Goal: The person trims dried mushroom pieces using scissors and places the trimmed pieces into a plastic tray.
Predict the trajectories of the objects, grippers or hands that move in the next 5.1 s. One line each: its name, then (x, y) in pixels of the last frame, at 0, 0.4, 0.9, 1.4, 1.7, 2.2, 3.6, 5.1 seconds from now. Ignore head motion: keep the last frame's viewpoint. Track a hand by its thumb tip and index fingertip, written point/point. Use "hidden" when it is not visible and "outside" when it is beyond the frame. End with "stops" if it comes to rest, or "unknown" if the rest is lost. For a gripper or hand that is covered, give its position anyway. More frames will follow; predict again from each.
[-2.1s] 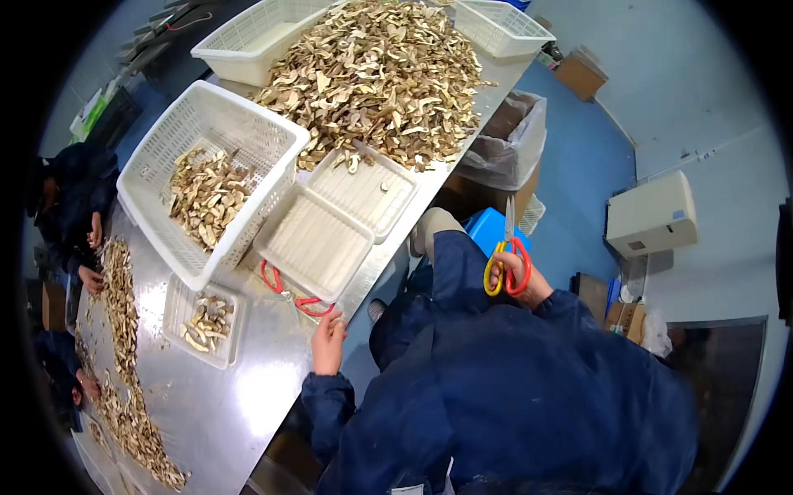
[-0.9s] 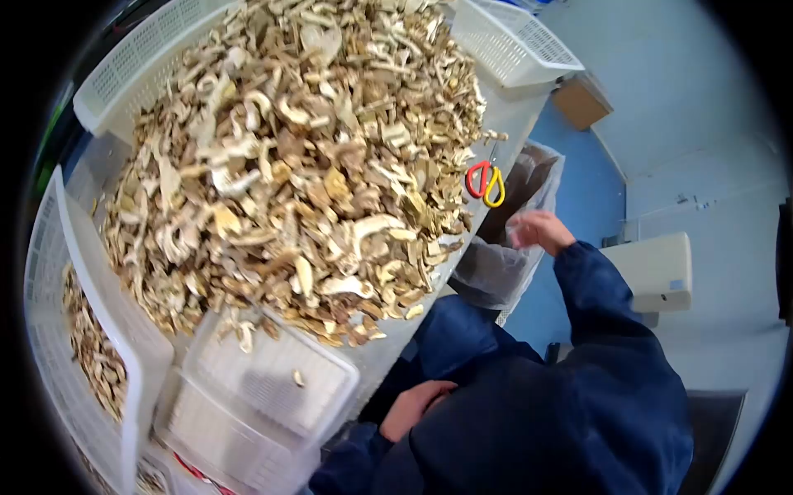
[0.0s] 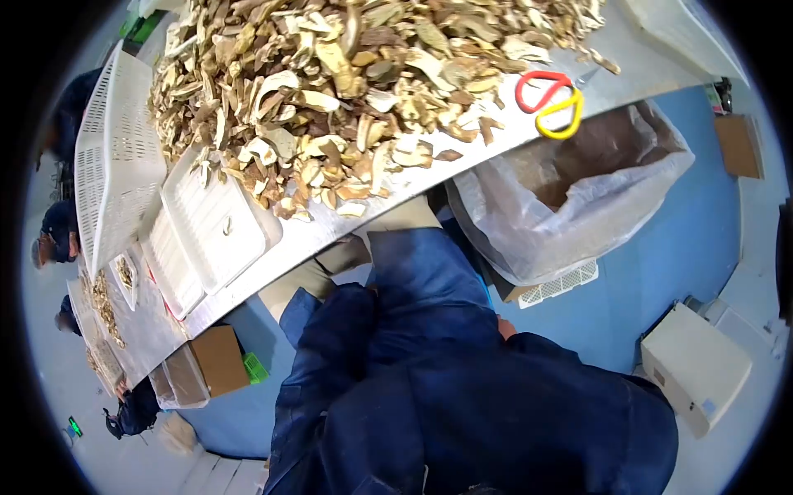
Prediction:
cardboard box with plastic liner: (570, 192) (570, 192) (570, 192) (583, 198) (577, 207) (563, 208) (555, 192) (555, 192)
shallow white plastic tray: (214, 220) (214, 220) (214, 220) (214, 220) (214, 220) (214, 220) (214, 220) (136, 99)
left hand: (374, 272)/(370, 271) (358, 235)/(355, 235) (357, 246)/(355, 244) (383, 247)/(376, 248) (427, 237)/(413, 235) (457, 234)/(463, 231) (391, 292)/(420, 266) (188, 299)/(177, 294)
right hand: (489, 321)/(492, 321) (482, 311)/(485, 311) (493, 308)/(491, 300) (532, 265)/(532, 259) (530, 313)/(524, 302) (583, 245)/(637, 236) (528, 136)/(523, 116) (158, 142)/(156, 124)

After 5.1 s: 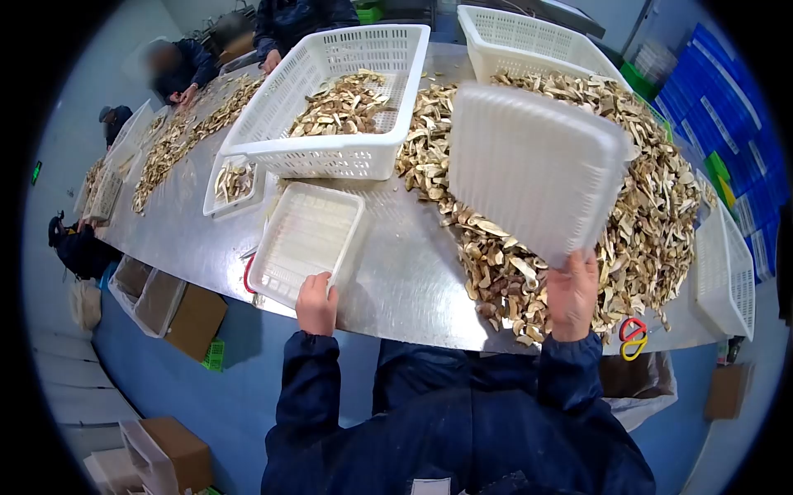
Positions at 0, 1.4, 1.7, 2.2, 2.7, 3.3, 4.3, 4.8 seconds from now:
cardboard box with plastic liner: (637, 386) (637, 386) (637, 386) (637, 386) (628, 385) (609, 394) (651, 358) (651, 358)
shallow white plastic tray: (535, 167) (374, 252) (370, 248) (334, 242) stops
shallow white plastic tray: (306, 245) (214, 259) (226, 258) stops
heap of dried mushroom slices: (589, 210) (589, 210) (589, 210) (589, 210) (589, 210) (589, 210) (589, 210) (575, 200)
left hand: (330, 288)/(327, 275) (286, 248)/(263, 225) (419, 314)/(422, 276) (463, 312)/(471, 292) (541, 375)/(550, 368) (524, 385)/(540, 377) (508, 372)/(511, 370) (517, 319)/(548, 288)
right hand: (580, 251)/(576, 234) (384, 338)/(383, 324) (536, 343)/(537, 334) (641, 339)/(641, 344) (551, 393)/(550, 392) (539, 434)/(536, 432) (598, 371)/(592, 375) (525, 308)/(558, 277)

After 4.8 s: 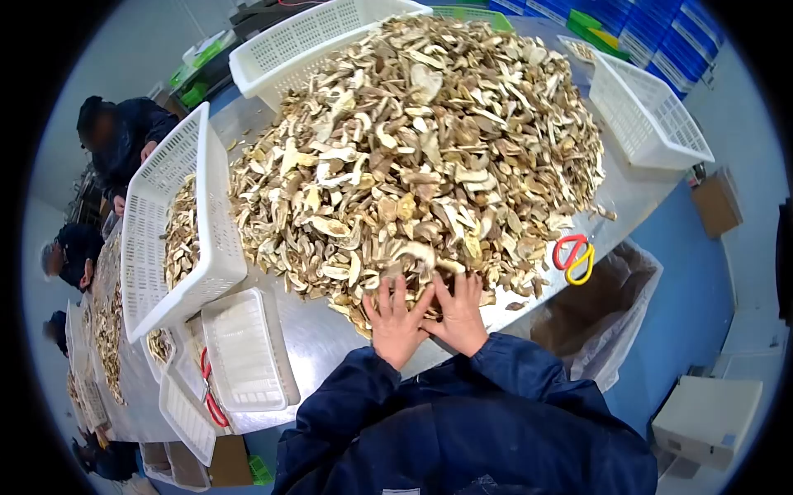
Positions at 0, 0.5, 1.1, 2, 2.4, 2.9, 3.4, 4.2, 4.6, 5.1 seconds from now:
scissors with red and yellow handles: (576, 254) (576, 254) (576, 254) (579, 251) (572, 249) (569, 254) (575, 251) (459, 366) (451, 369) (448, 370)
heap of dried mushroom slices: (421, 167) (420, 179) (411, 230) stops
small dried mushroom slice: hidden hidden hidden hidden (393, 286) (417, 333) (450, 333) (414, 343) stops
left hand: (427, 328)/(431, 288) (349, 313)/(334, 272) (412, 363)/(386, 321) (412, 288)/(400, 277) (399, 284)/(394, 276) (420, 338)/(422, 328) (448, 338)/(450, 329) (411, 346)/(415, 341) (412, 354)/(415, 350) (410, 348)/(414, 349)
right hand: (420, 320)/(432, 272) (368, 296)/(352, 269) (488, 311)/(524, 272) (586, 261)/(589, 255) (573, 247)/(581, 243) (491, 296)/(489, 289) (573, 252)/(591, 246) (456, 399)/(462, 360) (449, 399)/(455, 359) (444, 386)/(459, 368)

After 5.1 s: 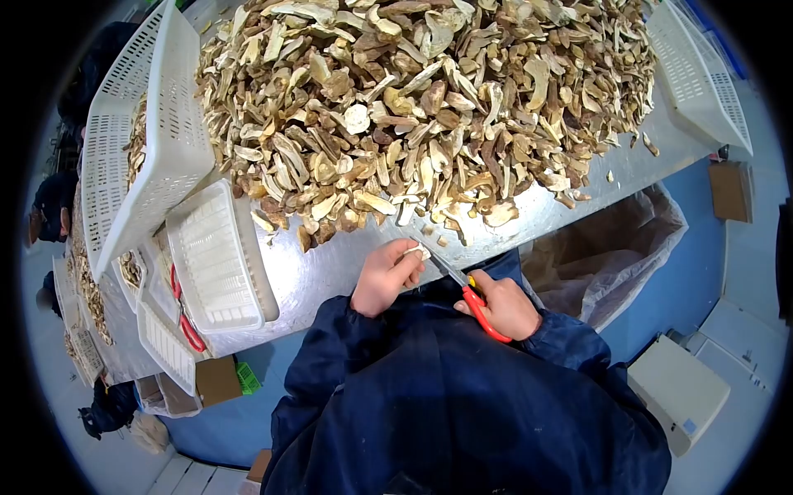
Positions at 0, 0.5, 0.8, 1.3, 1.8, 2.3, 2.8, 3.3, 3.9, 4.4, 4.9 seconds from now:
scissors with red and yellow handles: (468, 292) (540, 264) (540, 266) (518, 289) (501, 293) (516, 272) (517, 270) (486, 274) (466, 268) (462, 283) (487, 264)
pale dried mushroom slice: hidden (466, 213) (467, 214) (458, 253) (448, 258) (369, 226) hidden hidden hidden hidden hidden
long dried mushroom slice: hidden hidden hidden hidden hidden (408, 212) (400, 210) (386, 224) (401, 226) (410, 243) (211, 267)
left hand: (417, 254)/(421, 255) (475, 237)/(451, 231) (459, 234)/(448, 228) (441, 270)/(439, 265) (442, 268)/(439, 270) (387, 224)/(393, 226) (404, 221)/(390, 212) (399, 229)/(402, 224) (416, 234)/(403, 222) (411, 237)/(417, 239) (218, 270)/(206, 267)
right hand: (456, 307)/(474, 285) (520, 277)/(518, 255) (517, 279)/(517, 256) (498, 316)/(501, 276) (484, 319)/(490, 283) (495, 292)/(496, 268) (495, 288)/(499, 259) (465, 299)/(476, 254) (446, 289)/(464, 251) (447, 300)/(456, 282) (471, 283)/(473, 257)

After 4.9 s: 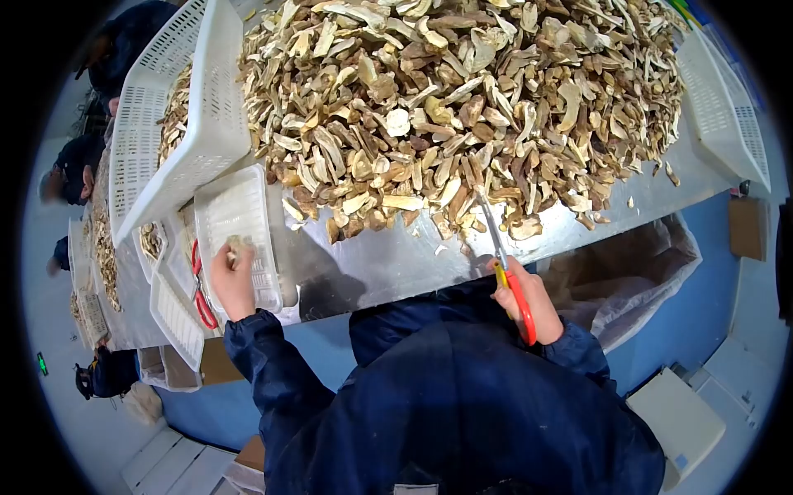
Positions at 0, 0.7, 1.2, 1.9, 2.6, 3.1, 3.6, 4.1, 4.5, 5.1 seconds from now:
scissors with red and yellow handles: (507, 272) (524, 279) (482, 292) (481, 294) (520, 276) (531, 278) (534, 286) (514, 303) (470, 301) (477, 286)
long dried mushroom slice: (235, 247) (242, 224) stops
thin dried mushroom slice: hidden hidden (437, 235) (396, 260) hidden hidden hidden hidden hidden hidden
brown and cream mushroom slice: hidden hidden hidden hidden (440, 197) (403, 209) (476, 307) (394, 258) (390, 257) (222, 253)
white dried mushroom slice: hidden hidden hidden hidden hidden (466, 298) (449, 281) (430, 262) (416, 263) hidden
left hand: (244, 251)/(231, 246) (444, 205)/(444, 184) (430, 235)/(430, 225) (397, 233)/(404, 239) (444, 217)/(451, 222) (414, 214)/(428, 221) (472, 307)/(465, 297) (421, 270)/(423, 258) (414, 264)/(415, 254) (233, 253)/(208, 243)
right hand: (489, 290)/(493, 266) (505, 296)/(505, 271) (465, 320)/(481, 272) (467, 313)/(475, 292) (503, 293)/(506, 268) (507, 289)/(518, 266) (508, 295)/(519, 272) (487, 316)/(502, 282) (455, 328)/(466, 287) (459, 312)/(469, 279)

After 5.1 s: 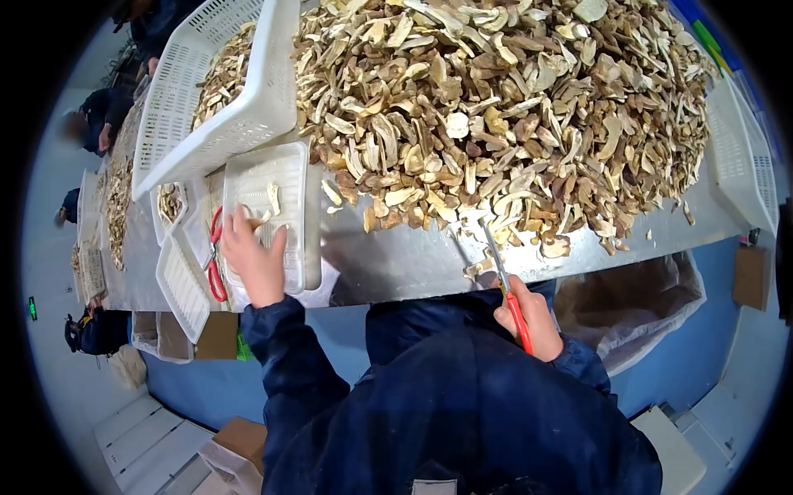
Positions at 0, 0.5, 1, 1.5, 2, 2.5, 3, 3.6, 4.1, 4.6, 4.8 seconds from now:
scissors with red and yellow handles: (508, 292) (514, 293) (496, 296) (482, 302) (501, 297) (507, 295) (510, 293) (513, 293) stops
brown and cream mushroom slice: (254, 223) (271, 220) stops
small dried mushroom slice: hidden (417, 209) (451, 234) (441, 258) hidden hidden hidden hidden hidden hidden hidden
rounded dried mushroom piece: hidden hidden hidden (392, 221) (397, 216) (401, 211) (376, 229) hidden hidden hidden hidden
left hand: (266, 224)/(242, 209) (412, 200)/(405, 193) (441, 241)/(441, 224) (436, 259)/(437, 252) (401, 204)/(398, 191) (407, 233)/(422, 209) (362, 222)/(388, 218) (412, 229)/(408, 225) (426, 242)/(425, 232) (391, 228)/(384, 214) (384, 232)/(396, 226)
right hand: (489, 314)/(500, 285) (495, 313)/(506, 283) (479, 321)/(495, 278) (470, 326)/(483, 298) (483, 316)/(496, 286) (489, 315)/(500, 284) (489, 312)/(502, 282) (493, 311)/(505, 281) (491, 310)/(503, 279) (491, 309)/(504, 278) (494, 310)/(510, 279)

